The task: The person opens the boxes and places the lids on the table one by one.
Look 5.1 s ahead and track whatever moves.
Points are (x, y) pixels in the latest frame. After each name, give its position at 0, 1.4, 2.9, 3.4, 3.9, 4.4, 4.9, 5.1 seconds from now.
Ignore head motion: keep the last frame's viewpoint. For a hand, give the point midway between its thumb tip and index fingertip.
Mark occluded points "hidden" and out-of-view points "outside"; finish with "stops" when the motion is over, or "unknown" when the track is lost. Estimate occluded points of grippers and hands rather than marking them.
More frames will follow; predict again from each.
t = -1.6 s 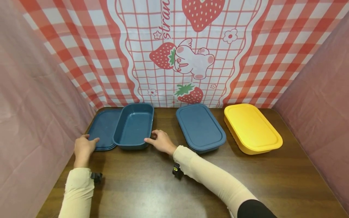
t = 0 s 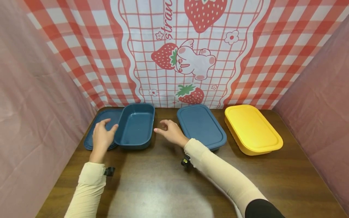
left hand: (117, 121) (135, 119) (158, 121) (167, 122) (174, 123) (180, 125) (185, 128) (186, 127)
right hand: (161, 126) (169, 123) (180, 122) (186, 121) (191, 122) (196, 122) (199, 124) (201, 125)

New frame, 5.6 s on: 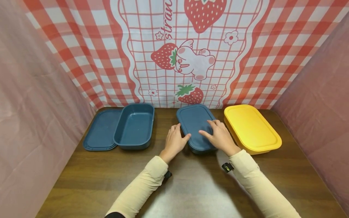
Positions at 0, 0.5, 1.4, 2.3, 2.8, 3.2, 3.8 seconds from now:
left hand: (188, 128) (188, 131) (191, 135) stops
right hand: (206, 126) (213, 126) (219, 128) stops

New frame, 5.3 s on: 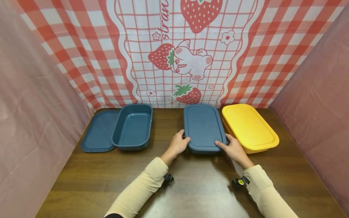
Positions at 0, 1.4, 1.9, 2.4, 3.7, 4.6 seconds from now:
left hand: (190, 132) (194, 134) (193, 133) (194, 133) (212, 143) (214, 151)

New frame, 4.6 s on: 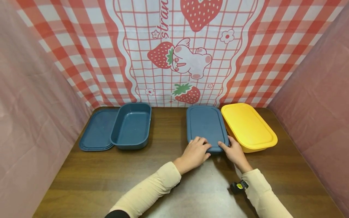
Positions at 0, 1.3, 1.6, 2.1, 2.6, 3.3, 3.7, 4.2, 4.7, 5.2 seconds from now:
blue plastic lid: (207, 128) (207, 128) (207, 128) (208, 128) (208, 124) (206, 122) (205, 121) (204, 118) (200, 114) (197, 112)
left hand: (213, 150) (213, 149) (213, 149) (212, 149) (212, 144) (210, 142) (210, 142) (208, 140) (205, 136) (201, 134)

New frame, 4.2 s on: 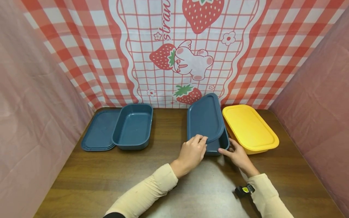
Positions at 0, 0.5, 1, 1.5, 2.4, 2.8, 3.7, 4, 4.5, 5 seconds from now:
blue plastic lid: (205, 119) (201, 115) (198, 113) (193, 112) (188, 113) (186, 113) (183, 117) stops
left hand: (209, 141) (206, 137) (202, 135) (197, 134) (192, 134) (191, 135) (188, 137) stops

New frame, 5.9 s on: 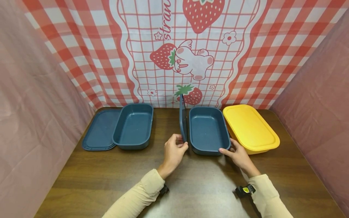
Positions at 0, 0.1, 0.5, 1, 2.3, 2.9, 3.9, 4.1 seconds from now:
blue plastic lid: (183, 119) (183, 119) (182, 120) (182, 123) (179, 125) (178, 126) stops
left hand: (188, 140) (188, 140) (187, 141) (186, 141) (182, 144) (180, 144) stops

